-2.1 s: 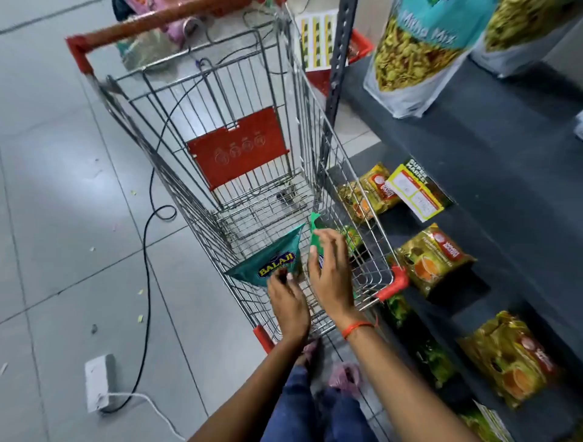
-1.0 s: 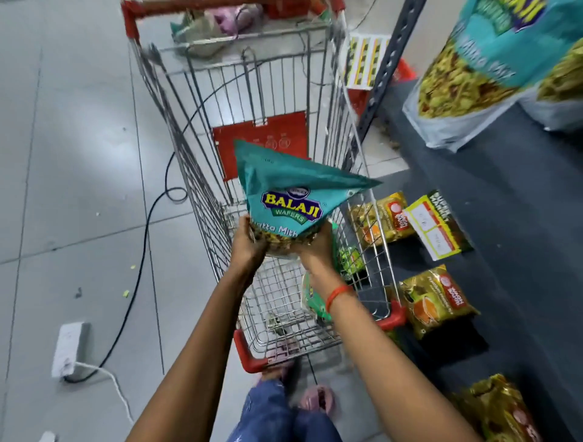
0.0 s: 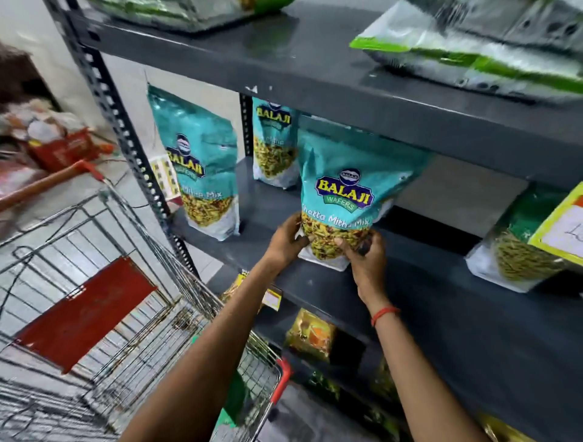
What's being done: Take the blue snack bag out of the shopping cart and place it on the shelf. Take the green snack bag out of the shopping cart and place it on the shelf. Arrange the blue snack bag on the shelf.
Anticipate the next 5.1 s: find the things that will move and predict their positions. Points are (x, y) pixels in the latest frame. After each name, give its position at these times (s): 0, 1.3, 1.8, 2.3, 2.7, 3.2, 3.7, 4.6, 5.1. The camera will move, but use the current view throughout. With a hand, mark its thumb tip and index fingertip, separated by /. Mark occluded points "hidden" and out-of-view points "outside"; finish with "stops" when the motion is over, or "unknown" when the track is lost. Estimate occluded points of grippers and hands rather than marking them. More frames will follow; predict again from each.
green Balaji Ratlami Sev bag: (232, 396) (227, 362) (216, 355) (258, 256) (413, 242) (550, 287) (536, 280) (579, 322) outside
left hand: (312, 241)/(306, 218) (201, 399)/(215, 367) (200, 386)/(208, 366) (218, 318)/(215, 298) (358, 298)/(356, 274) (503, 324)/(473, 306) (497, 332)/(465, 281) (509, 380)/(488, 333) (544, 366)/(492, 294)
right hand: (335, 239)/(357, 229) (234, 401)/(242, 380) (229, 379)/(231, 368) (265, 333)/(275, 301) (420, 321)/(416, 289) (541, 342)/(557, 322) (534, 346)/(548, 313) (545, 396)/(567, 364) (581, 384)/outside

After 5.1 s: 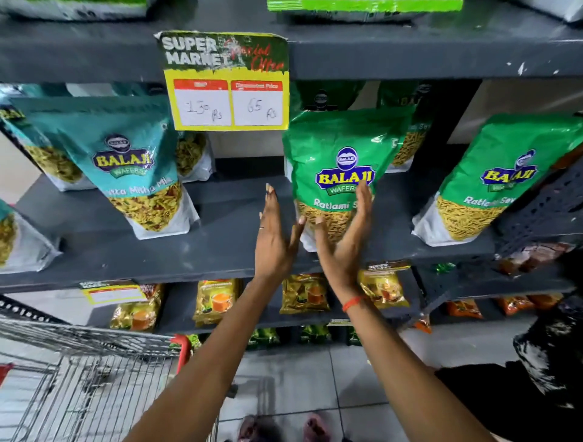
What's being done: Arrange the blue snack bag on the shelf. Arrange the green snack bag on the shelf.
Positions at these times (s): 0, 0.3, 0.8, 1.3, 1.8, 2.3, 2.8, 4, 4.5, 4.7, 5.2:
teal Balaji Khatta Mitha Mix bag: (129, 169) (129, 169) (144, 167) (149, 188) (136, 186) (151, 186) (151, 186) (149, 186) (144, 187) (133, 193) (133, 193)
teal Balaji Khatta Mitha Mix bag: (20, 239) (20, 239) (20, 239) (20, 239) (20, 239) (20, 239) outside outside stops
left hand: (306, 218)/(271, 188) (206, 207)/(163, 189) (144, 231)/(135, 218) (142, 254)/(136, 236) (123, 244)/(89, 220) (11, 263)/outside (11, 262)/outside (146, 250)/(131, 231) (146, 249)/(111, 223) (151, 242)/(101, 220) (317, 246)/(281, 208)
right hand: (319, 215)/(357, 189) (223, 207)/(239, 181) (158, 225)/(181, 195) (157, 251)/(180, 220) (120, 243)/(175, 203) (26, 265)/(55, 221) (35, 266)/(54, 234) (159, 254)/(193, 223) (163, 253)/(196, 214) (169, 245)/(202, 204) (332, 237)/(373, 216)

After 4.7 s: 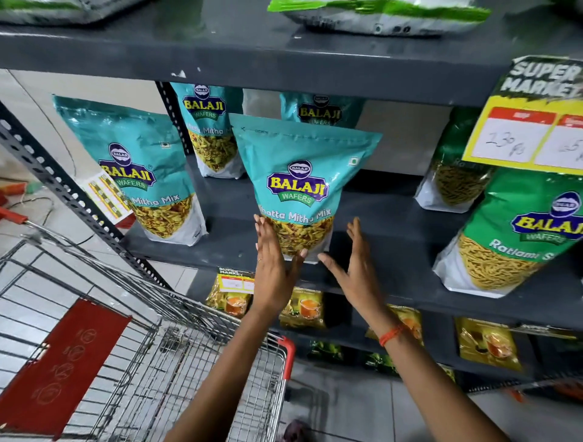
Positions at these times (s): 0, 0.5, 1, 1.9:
green Balaji Ratlami Sev bag: (515, 232) (515, 232) (486, 215) (468, 215)
left hand: (309, 249)/(267, 218) (475, 290)/(433, 238) (469, 286)/(441, 252) outside
right hand: (323, 255)/(358, 219) (512, 289)/(561, 273) (488, 290)/(510, 263) outside

